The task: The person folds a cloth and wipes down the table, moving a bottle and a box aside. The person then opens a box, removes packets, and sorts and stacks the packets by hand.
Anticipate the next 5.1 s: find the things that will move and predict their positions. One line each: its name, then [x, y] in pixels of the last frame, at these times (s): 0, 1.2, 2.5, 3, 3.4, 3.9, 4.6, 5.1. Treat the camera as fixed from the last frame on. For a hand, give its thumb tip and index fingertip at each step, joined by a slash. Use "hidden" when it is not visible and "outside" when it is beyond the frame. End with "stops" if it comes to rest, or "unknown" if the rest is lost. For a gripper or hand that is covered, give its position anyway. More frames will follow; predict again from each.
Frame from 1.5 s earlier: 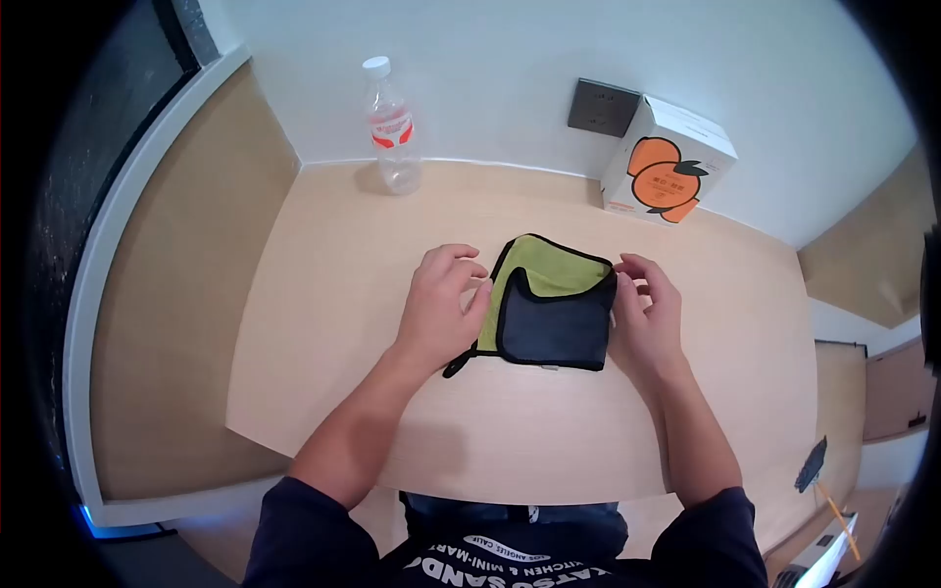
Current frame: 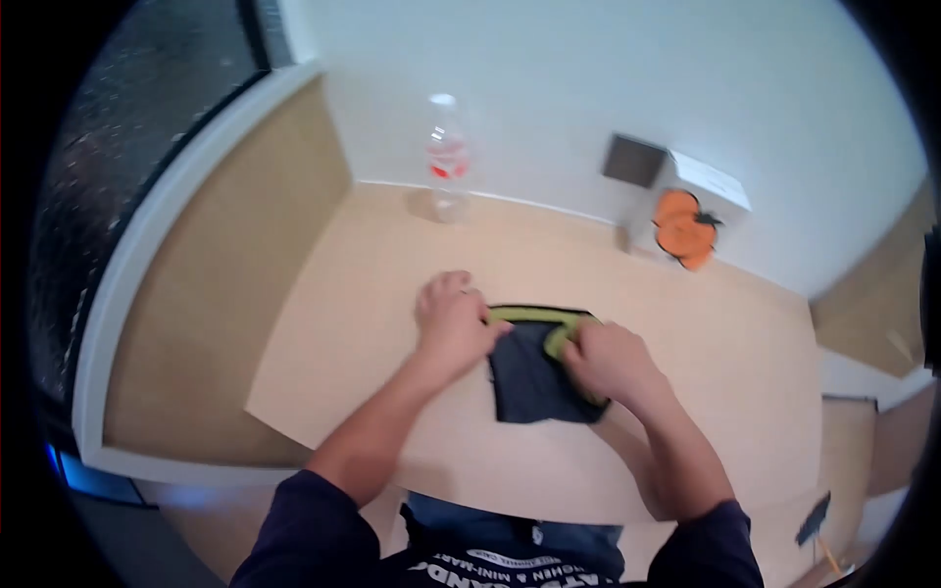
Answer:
green and dark gray cloth: [541, 365] [569, 366] [623, 279] [600, 336] [611, 239] [597, 369] [621, 270] [589, 341]
left hand: [502, 329]/[482, 323] [508, 364]/[495, 342] [529, 269]/[524, 253] [515, 361]/[512, 343] [531, 178]/[515, 177] [498, 408]/[504, 392] [532, 279]/[529, 267] [514, 352]/[507, 342]
right hand: [570, 344]/[586, 345] [635, 371]/[640, 360] [707, 305]/[700, 296] [680, 389]/[676, 380] [702, 222]/[699, 216] [685, 426]/[678, 419] [706, 312]/[700, 305] [668, 382]/[666, 376]

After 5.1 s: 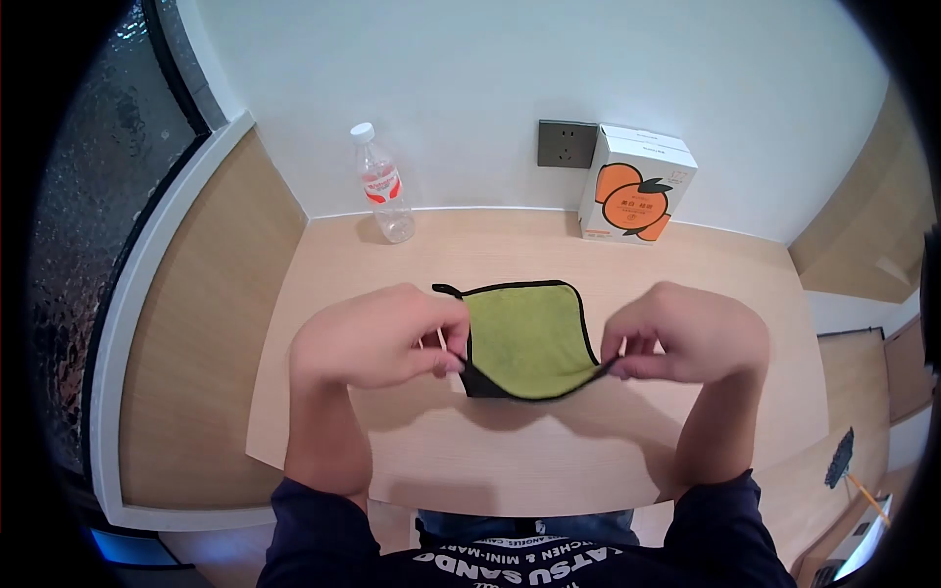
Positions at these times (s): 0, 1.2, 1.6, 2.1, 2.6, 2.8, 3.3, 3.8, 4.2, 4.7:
green and dark gray cloth: [525, 340] [526, 334] [526, 336] [519, 250] [519, 305] [508, 305] [516, 300] [499, 268] [417, 345] [648, 372]
left hand: [454, 363]/[444, 354] [471, 308]/[462, 300] [476, 317]/[468, 305] [463, 251]/[459, 240] [471, 308]/[461, 283] [472, 329]/[474, 271] [465, 327]/[462, 260] [387, 292]/[385, 282] [351, 293]/[351, 283] [351, 298]/[350, 292]
right hand: [619, 367]/[618, 361] [566, 296]/[573, 284] [574, 297]/[575, 285] [585, 247]/[590, 240] [567, 302]/[578, 283] [521, 303]/[530, 263] [491, 314]/[507, 268] [455, 270]/[482, 233] [374, 366]/[380, 311] [616, 386]/[625, 331]

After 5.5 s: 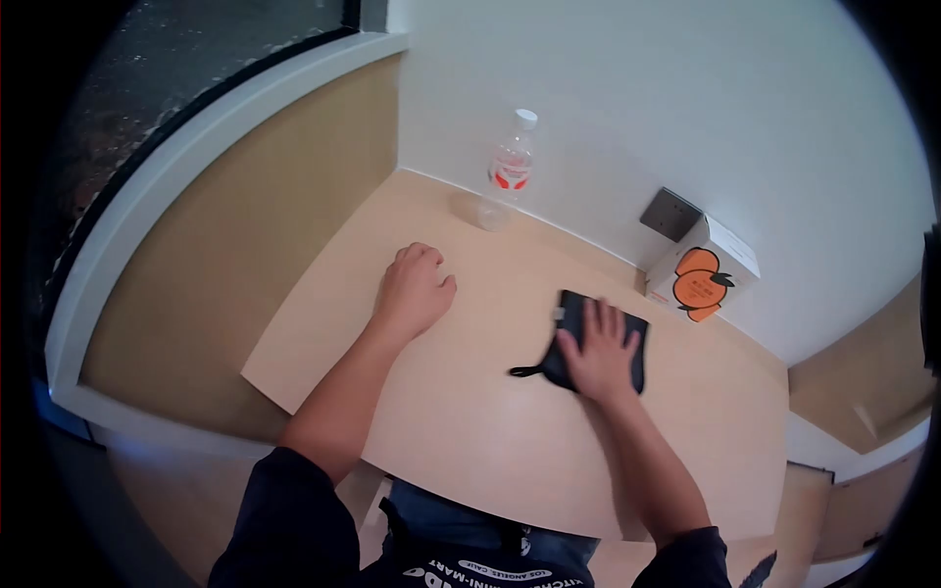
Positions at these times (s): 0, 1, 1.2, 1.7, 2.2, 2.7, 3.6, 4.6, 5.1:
green and dark gray cloth: [597, 344] [749, 437] [763, 442] [653, 363] [479, 300] [451, 258] [418, 236] stops
left hand: [447, 278]/[437, 263] [446, 282]/[433, 255] [454, 291]/[431, 256] [470, 310]/[444, 268] [448, 251]/[444, 237] [418, 230]/[417, 218] [413, 249]/[405, 219] [418, 250]/[411, 225] [419, 250]/[412, 227]
right hand: [564, 335]/[596, 304] [743, 425]/[759, 412] [759, 426]/[774, 421] [631, 361]/[655, 329] [427, 294]/[455, 250] [397, 256]/[408, 230] [404, 182]/[403, 169] stops

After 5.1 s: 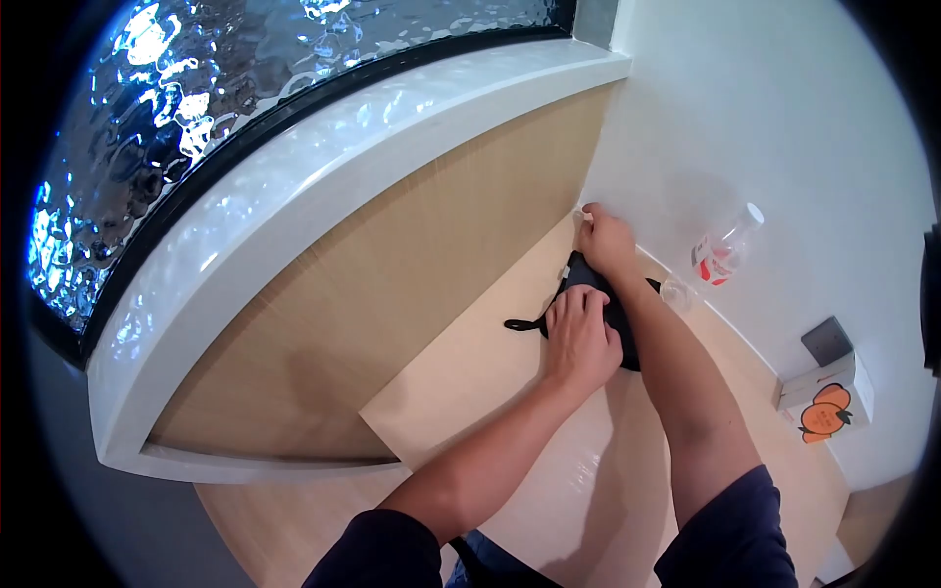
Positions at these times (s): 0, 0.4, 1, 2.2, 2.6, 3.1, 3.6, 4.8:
right hand: [587, 222]/[588, 210] [579, 209]/[586, 212] [596, 233]/[600, 236] [579, 224]/[584, 218] [590, 226]/[591, 219] [578, 220]/[575, 215] [582, 222]/[579, 219] [577, 241]/[572, 237]

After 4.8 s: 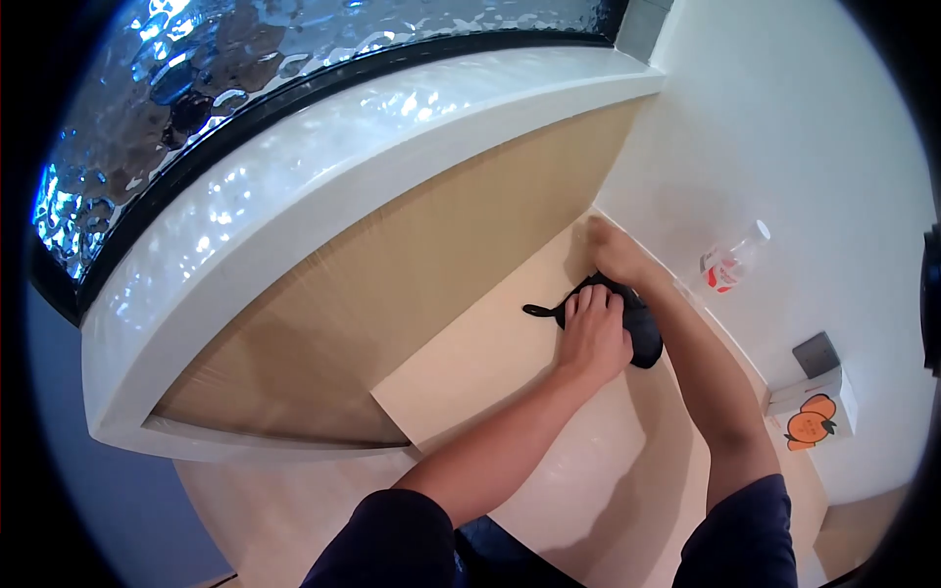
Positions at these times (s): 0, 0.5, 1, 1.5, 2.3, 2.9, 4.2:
green and dark gray cloth: [625, 316] [626, 294] [625, 313] [628, 314] stops
right hand: [593, 239]/[588, 235] [530, 297]/[535, 290] [403, 437]/[393, 413] [398, 444]/[371, 400] [418, 484]/[381, 463] [416, 459]/[418, 456] [473, 386]/[471, 383]

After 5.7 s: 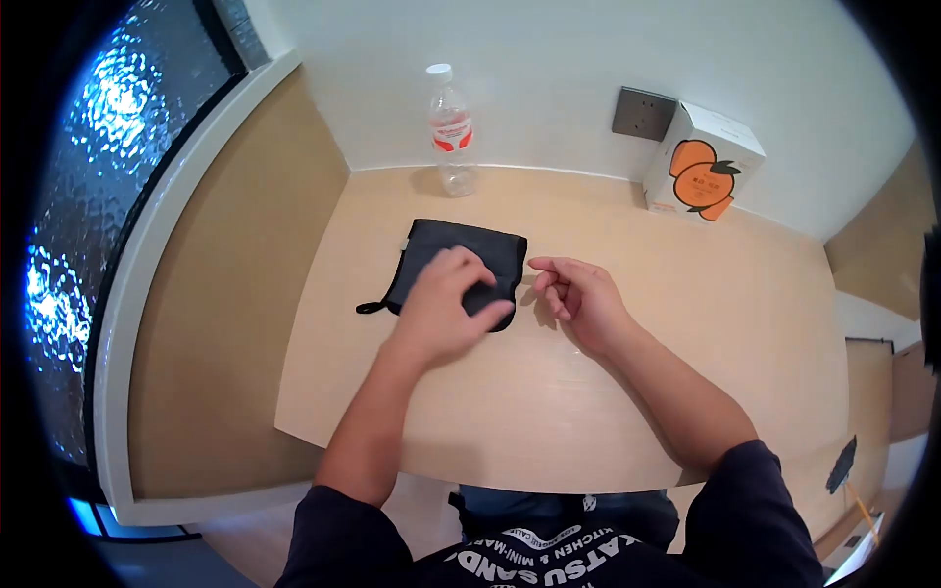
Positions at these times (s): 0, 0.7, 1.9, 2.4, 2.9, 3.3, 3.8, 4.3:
green and dark gray cloth: [459, 270] [468, 273] [740, 324] [782, 326] [451, 419] [717, 318] [828, 312] [818, 263]
left hand: [497, 307]/[482, 283] [459, 266]/[455, 262] [396, 255]/[397, 245] [431, 260]/[427, 252] [414, 250]/[416, 247] [417, 253]/[421, 250] [414, 256]/[417, 254] [432, 265]/[432, 260]
right hand: [559, 261]/[533, 265] [516, 314]/[508, 310] [726, 337]/[733, 307] [766, 324]/[779, 302] [427, 465]/[402, 417] [699, 331]/[708, 293] [821, 293]/[831, 289] [817, 253]/[827, 251]

